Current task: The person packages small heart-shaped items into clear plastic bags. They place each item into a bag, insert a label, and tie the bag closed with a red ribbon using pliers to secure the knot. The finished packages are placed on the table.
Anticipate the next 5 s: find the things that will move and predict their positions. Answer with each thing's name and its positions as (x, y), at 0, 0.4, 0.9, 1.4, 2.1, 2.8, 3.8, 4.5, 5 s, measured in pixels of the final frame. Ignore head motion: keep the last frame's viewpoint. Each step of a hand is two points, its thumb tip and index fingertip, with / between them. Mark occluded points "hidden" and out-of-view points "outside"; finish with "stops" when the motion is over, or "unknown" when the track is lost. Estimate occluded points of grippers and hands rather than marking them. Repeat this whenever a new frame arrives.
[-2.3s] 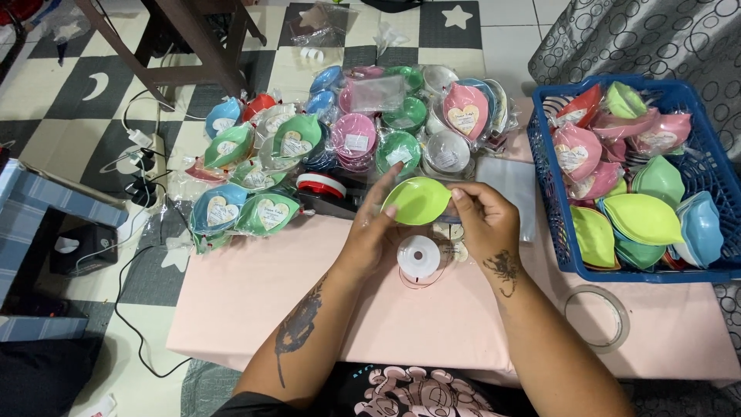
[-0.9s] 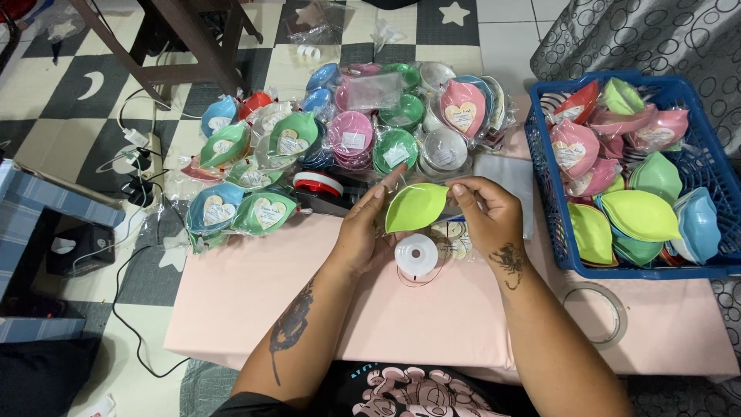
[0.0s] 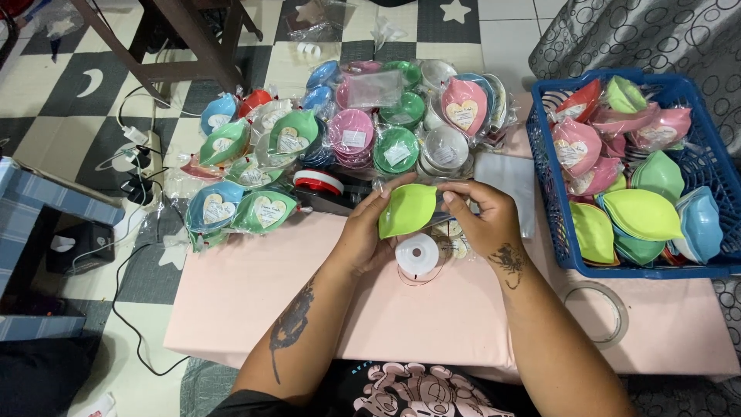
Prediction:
lime green leaf-shaped dish: (408, 210) (394, 199) (387, 198) (391, 200) (393, 201) (393, 201) (395, 202) (398, 203) (401, 206)
clear plastic bag: (419, 204) (409, 193) (404, 192) (409, 193) (409, 194) (409, 194) (412, 196) (414, 197) (417, 200)
heart-shaped paper label: hidden hidden hidden hidden hidden (493, 179) (472, 173) (469, 179) (462, 176)
left hand: (387, 191)/(407, 174) (366, 180)/(397, 165) (354, 181)/(388, 159) (359, 183)/(393, 160) (360, 185)/(393, 162) (360, 186)/(393, 163) (358, 187)/(392, 162) (367, 191)/(396, 165) (376, 193)/(398, 161)
right hand: (446, 193)/(439, 186) (485, 173)/(470, 170) (460, 208)/(456, 201) (451, 220)/(462, 214) (466, 204)/(468, 204) (494, 180)/(495, 172) (486, 174)/(501, 154) (481, 173)/(489, 166) (474, 177)/(482, 173)

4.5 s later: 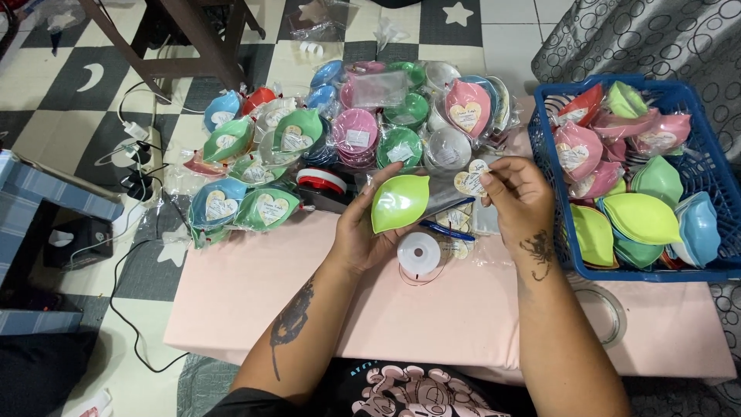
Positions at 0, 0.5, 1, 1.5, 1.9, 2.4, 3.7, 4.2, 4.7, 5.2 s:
lime green leaf-shaped dish: (401, 203) (405, 205) (407, 205) (414, 213) (405, 200) (419, 216) (482, 185) (487, 209) (453, 205) (522, 189)
clear plastic bag: (417, 197) (421, 199) (421, 203) (430, 211) (419, 198) (426, 212) (493, 181) (491, 202) (450, 203) (522, 192)
heart-shaped paper label: (471, 180) (464, 177) (449, 194) (432, 213) (410, 203) (418, 215) (478, 184) (486, 217) hidden hidden
left hand: (370, 191)/(399, 165) (379, 192)/(402, 161) (382, 189)/(402, 161) (390, 193)/(412, 170) (376, 187)/(399, 161) (397, 203)/(418, 170) (442, 273)/(447, 230) (429, 271)/(440, 240) (421, 265)/(423, 245) (426, 250)/(420, 241)
right hand: (484, 174)/(492, 167) (477, 177)/(485, 174) (463, 191)/(468, 181) (464, 190)/(456, 186) (452, 210)/(449, 182) (452, 194)/(450, 180) (525, 171)/(535, 156) (531, 172)/(520, 160) (439, 218)/(434, 200) (472, 210)/(460, 202)

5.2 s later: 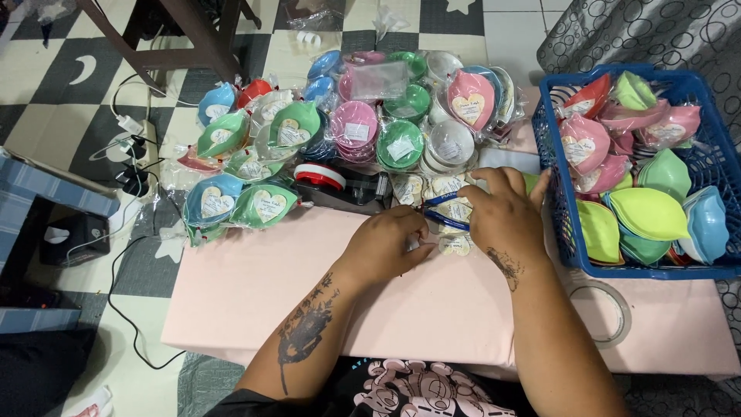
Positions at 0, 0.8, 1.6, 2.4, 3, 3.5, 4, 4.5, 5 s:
blue-handled pliers: (440, 210) (441, 214) (467, 175) (490, 165) (490, 163) (479, 172) (466, 209) (465, 217) (463, 218)
left hand: (429, 247)/(423, 238) (428, 223)/(432, 215) (422, 223)/(422, 194) (420, 225)/(423, 195) (419, 224)/(424, 195) (419, 220)/(418, 198) (417, 223)/(420, 198) (424, 232)/(435, 207) (423, 236)/(437, 213)
right hand: (476, 206)/(464, 197) (441, 222)/(447, 215) (470, 188)/(475, 192) (470, 191)/(490, 183) (482, 187)/(492, 184) (472, 189)/(468, 164) (470, 215)/(461, 194) (465, 224)/(459, 204) (465, 224)/(458, 207)

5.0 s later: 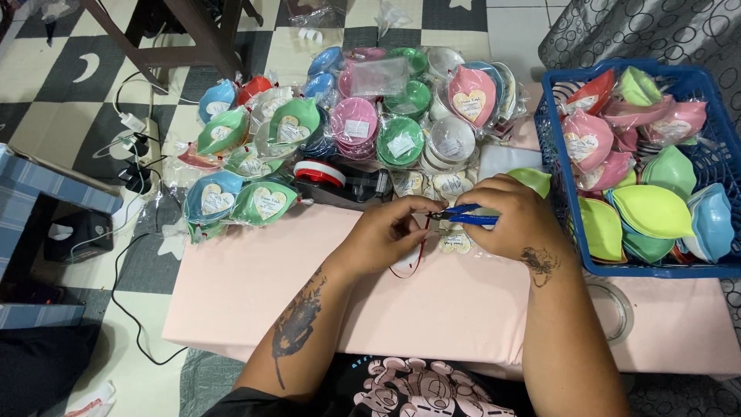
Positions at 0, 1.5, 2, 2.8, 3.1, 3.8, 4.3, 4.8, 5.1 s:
left hand: (423, 233)/(437, 210) (423, 237)/(426, 191) (425, 234)/(437, 212) (425, 234)/(436, 211) (422, 234)/(434, 211) (406, 214)/(427, 205) (418, 212)/(427, 206) (421, 216)/(428, 210) (417, 214)/(416, 203)

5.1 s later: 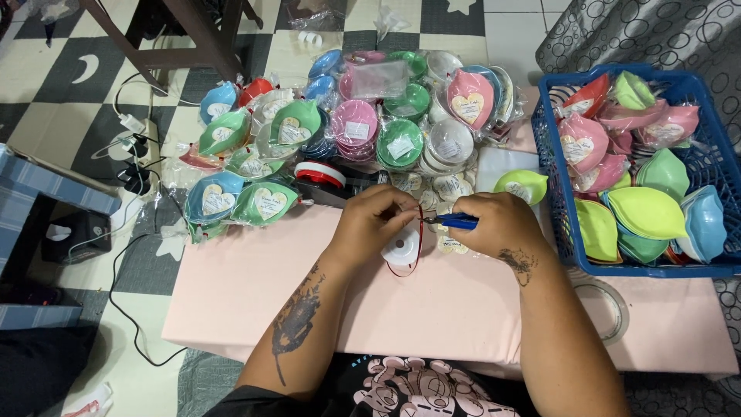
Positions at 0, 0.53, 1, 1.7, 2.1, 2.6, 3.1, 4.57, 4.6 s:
blue-handled pliers: (454, 220) (444, 219) (444, 220) (445, 222) (443, 222) (442, 219) (441, 203) (458, 206) (458, 206)
short red ribbon piece: hidden hidden hidden hidden hidden (407, 202) (410, 198) (489, 197) (489, 197)
left hand: (416, 214)/(415, 204) (414, 214)/(416, 209) (415, 213)/(414, 211) (416, 215)/(411, 220) (413, 211)/(409, 218) (403, 196)/(401, 203) (404, 192)/(404, 200) (408, 196)/(420, 197) (408, 197)/(420, 198)
right hand: (452, 225)/(457, 216) (453, 225)/(457, 213) (452, 224)/(456, 212) (452, 225)/(456, 213) (450, 222)/(458, 218) (453, 221)/(458, 213) (441, 217)/(451, 189) (489, 203)/(494, 200) (490, 204)/(496, 201)

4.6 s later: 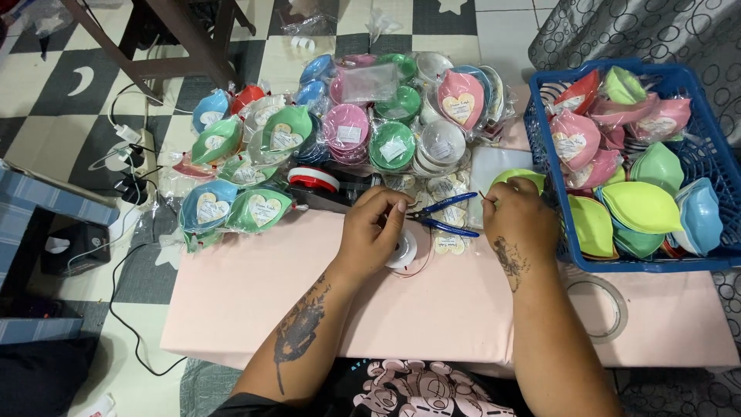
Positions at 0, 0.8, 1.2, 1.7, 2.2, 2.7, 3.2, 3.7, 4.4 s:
lime green leaf-shaped dish: (518, 180) (501, 155) (411, 193) (403, 200) (403, 205) (421, 221) (418, 230) (423, 232) (424, 240)
clear plastic bag: (518, 180) (498, 163) (411, 201) (402, 212) (403, 216) (421, 219) (417, 224) (423, 224) (423, 231)
heart-shaped paper label: hidden (499, 157) (414, 194) (407, 201) (407, 206) (425, 223) (421, 231) (425, 235) (425, 244)
short red ribbon piece: (483, 197) (483, 177) (418, 213) (484, 168) (487, 182) stops
left hand: (400, 200)/(412, 200) (400, 200)/(411, 194) (401, 198)/(402, 175) (390, 190)/(395, 176) (386, 193)/(392, 176) (411, 204)/(416, 188) (412, 201)/(421, 191) (410, 203)/(415, 198) (412, 205)/(416, 204)
right hand: (484, 203)/(490, 200) (484, 181)/(486, 179) (425, 217)/(421, 222) (485, 175)/(489, 176) (499, 191)/(495, 188) (440, 204)/(440, 183) (437, 203)/(429, 194) (453, 190)/(440, 191) (434, 208)/(427, 205)

